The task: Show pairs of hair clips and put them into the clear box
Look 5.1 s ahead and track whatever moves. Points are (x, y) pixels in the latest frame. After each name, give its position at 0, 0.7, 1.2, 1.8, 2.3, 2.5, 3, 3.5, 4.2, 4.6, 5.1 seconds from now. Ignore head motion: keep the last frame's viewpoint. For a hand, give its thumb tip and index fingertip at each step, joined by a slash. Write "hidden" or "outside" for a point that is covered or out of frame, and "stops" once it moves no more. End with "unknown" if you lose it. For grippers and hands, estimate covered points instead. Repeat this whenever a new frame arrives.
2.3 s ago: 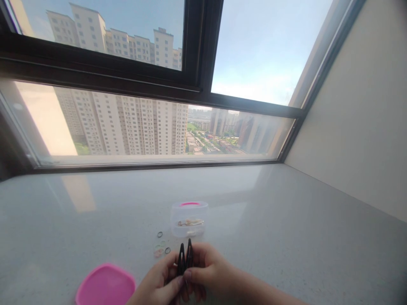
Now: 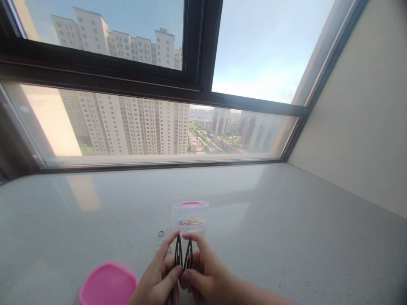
black snap hair clip: (188, 255) (191, 253) (189, 254) (187, 255) (186, 254) (186, 255) (186, 256) (187, 258) (188, 254) (188, 255) (190, 245)
left hand: (184, 262)/(176, 233) (183, 263)/(174, 231) (185, 268)/(176, 232) (184, 269)/(177, 234) (186, 270)/(179, 235) (186, 270)/(180, 234) (184, 272)/(177, 233) (183, 270)/(175, 232) (187, 271)/(177, 234) (188, 273)/(179, 234) (186, 268)/(176, 232)
right hand: (181, 277)/(182, 239) (183, 275)/(185, 240) (184, 276)/(183, 237) (181, 278)/(180, 234) (179, 282)/(181, 236) (180, 282)/(180, 237) (179, 287)/(182, 238) (183, 285)/(182, 239) (184, 278)/(185, 231) (182, 282)/(185, 230) (186, 264)/(191, 223)

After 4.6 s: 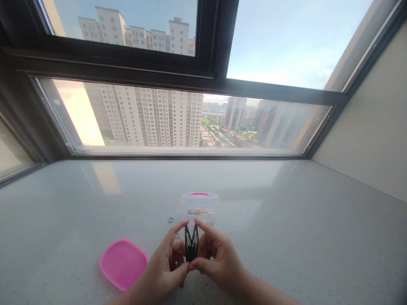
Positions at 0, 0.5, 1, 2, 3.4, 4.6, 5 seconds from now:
black snap hair clip: (195, 242) (197, 234) (198, 236) (201, 243) (199, 242) stops
left hand: (194, 259)/(187, 222) (193, 254)/(184, 220) (195, 265)/(188, 223) (190, 263)/(186, 224) (191, 269)/(186, 225) (191, 264)/(183, 220) (191, 265)/(185, 221)
right hand: (188, 267)/(193, 218) (193, 251)/(199, 213) (193, 254)/(198, 216) (195, 263)/(197, 222) (196, 262)/(197, 220) (192, 256)/(197, 218) (192, 258)/(197, 218)

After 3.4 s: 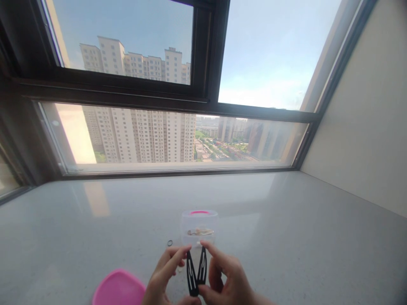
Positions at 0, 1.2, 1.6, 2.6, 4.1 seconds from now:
right hand: (201, 290)/(199, 241) (197, 283)/(199, 238) (197, 285)/(199, 238) (195, 290)/(196, 243) (200, 284)/(202, 239)

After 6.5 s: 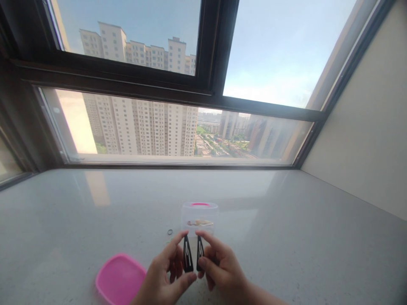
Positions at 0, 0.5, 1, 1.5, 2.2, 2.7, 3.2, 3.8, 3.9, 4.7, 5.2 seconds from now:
left hand: (192, 271)/(186, 232) (192, 268)/(186, 232) (190, 264)/(186, 233) (191, 258)/(184, 231) (191, 259)/(185, 231) (193, 264)/(187, 233) (193, 264)/(186, 233) (190, 258)/(187, 232) stops
right hand: (200, 260)/(195, 232) (199, 254)/(197, 230) (195, 267)/(195, 231) (192, 276)/(192, 236) (193, 274)/(192, 235) (192, 274)/(191, 236) (191, 275)/(192, 235) (193, 269)/(195, 232) stops

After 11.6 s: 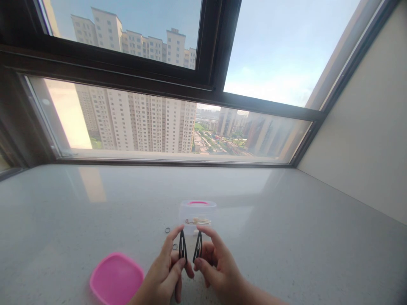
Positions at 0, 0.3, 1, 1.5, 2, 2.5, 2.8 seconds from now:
right hand: (196, 260)/(197, 230) (195, 260)/(197, 229) (192, 266)/(196, 230) stops

